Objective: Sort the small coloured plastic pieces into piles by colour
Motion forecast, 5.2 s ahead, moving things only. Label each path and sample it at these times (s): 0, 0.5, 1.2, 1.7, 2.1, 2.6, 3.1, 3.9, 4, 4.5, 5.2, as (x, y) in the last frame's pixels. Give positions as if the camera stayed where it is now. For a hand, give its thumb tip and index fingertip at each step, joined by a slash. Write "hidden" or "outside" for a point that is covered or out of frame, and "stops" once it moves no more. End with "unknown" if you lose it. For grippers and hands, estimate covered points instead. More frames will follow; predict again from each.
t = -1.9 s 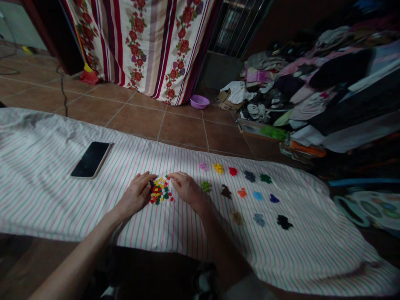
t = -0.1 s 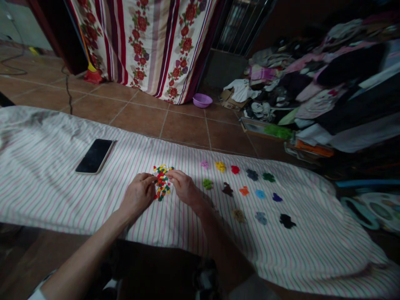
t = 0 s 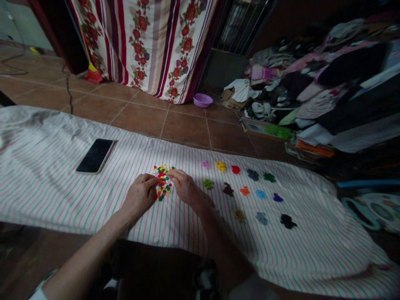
small dark green plastic piece: hidden hidden hidden (170, 176) (187, 177) (227, 176) (278, 183) (278, 178) hidden hidden hidden
left hand: (153, 184)/(160, 181) (154, 186)/(162, 183) (153, 183)/(162, 173) (158, 183)/(166, 175) (161, 183)/(166, 178) (163, 186)/(167, 184) unknown
right hand: (174, 179)/(163, 175) (172, 178)/(164, 177) (170, 178)/(163, 178) (176, 180)/(169, 179) (193, 181)/(186, 178) (232, 181)/(224, 177) (281, 187)/(275, 183) (282, 180)/(275, 177) (278, 180)/(272, 176) (208, 185)/(201, 182) (177, 171)/(168, 164)

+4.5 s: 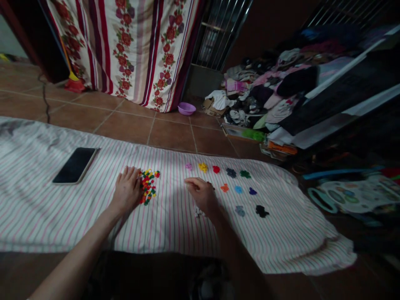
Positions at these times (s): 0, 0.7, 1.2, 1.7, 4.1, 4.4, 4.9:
small dark green plastic piece: hidden hidden (154, 174) (157, 175) (251, 177) hidden hidden
left hand: (137, 179)/(140, 171) (134, 184)/(141, 175) (134, 185)/(140, 175) (140, 185)/(146, 175) (153, 191)/(158, 184) (151, 192)/(155, 184) (146, 192)/(154, 187)
right hand: (190, 184)/(184, 182) (162, 174)/(153, 168) (159, 178)/(152, 172) (162, 180)/(154, 174) (251, 177)/(252, 175) (252, 178)/(251, 176) (212, 171)/(207, 168)

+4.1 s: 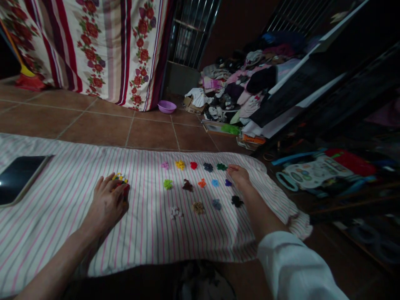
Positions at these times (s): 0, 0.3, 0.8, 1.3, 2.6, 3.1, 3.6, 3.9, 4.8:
small dark green plastic piece: hidden hidden hidden hidden (130, 175) (136, 175) (165, 174) (197, 168) (227, 169)
left hand: (123, 197)/(129, 188) (121, 198)/(126, 189) (113, 200)/(124, 192) (107, 203)/(119, 196) unknown
right hand: (227, 169)/(228, 167) (227, 170)/(227, 168) (187, 167)/(183, 165) (128, 184)/(124, 184) (134, 180)/(128, 176) (142, 179)/(134, 177) (167, 176)/(162, 174) (198, 169)/(197, 166) (229, 171)/(227, 169)

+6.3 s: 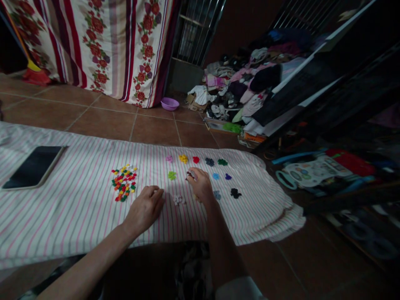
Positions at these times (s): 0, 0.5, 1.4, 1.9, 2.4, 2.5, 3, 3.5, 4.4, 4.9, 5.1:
left hand: (162, 199)/(165, 193) (177, 184)/(175, 171) (179, 179)/(178, 173) stops
right hand: (190, 177)/(188, 170) (185, 182)/(183, 171) (183, 183)/(181, 177) (187, 184)/(185, 174) (195, 184)/(188, 176) (195, 183)/(188, 176) (209, 176)/(206, 171) (202, 178)/(197, 173) (201, 178)/(198, 176) (220, 178)/(215, 174) (219, 180)/(213, 173)

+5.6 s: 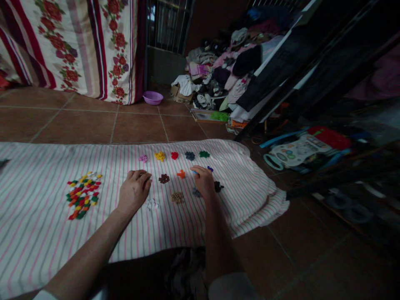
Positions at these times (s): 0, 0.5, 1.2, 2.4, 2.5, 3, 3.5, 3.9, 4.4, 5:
left hand: (151, 180)/(151, 176) (151, 179)/(150, 176) (151, 180)/(151, 176) (151, 180)/(151, 175) (150, 179)/(151, 176) (151, 180)/(150, 174) (140, 207)/(144, 199) (141, 216)/(142, 206) stops
right hand: (197, 176)/(189, 170) (198, 176)/(190, 170) (197, 175)/(190, 170) (199, 171)/(196, 167) (202, 170)/(199, 166) (200, 177)/(196, 175) (194, 192)/(190, 189) (195, 194)/(193, 194) (193, 196)/(192, 191) (197, 196)/(193, 195)

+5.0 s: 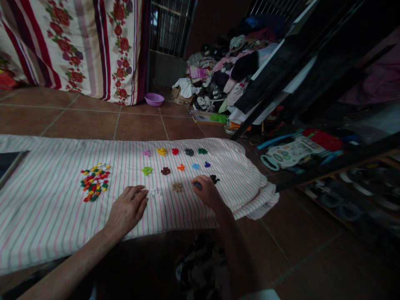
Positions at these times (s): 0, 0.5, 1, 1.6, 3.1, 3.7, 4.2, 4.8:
left hand: (146, 199)/(148, 193) (149, 200)/(148, 192) (162, 199)/(160, 189) (162, 195)/(163, 189) (158, 194)/(159, 192) stops
right hand: (196, 186)/(192, 185) (188, 182)/(186, 180) (171, 188)/(169, 185) (172, 190)/(169, 187) (171, 194)/(170, 191) (199, 175)/(196, 173) (210, 178)/(209, 174) (211, 176)/(210, 177)

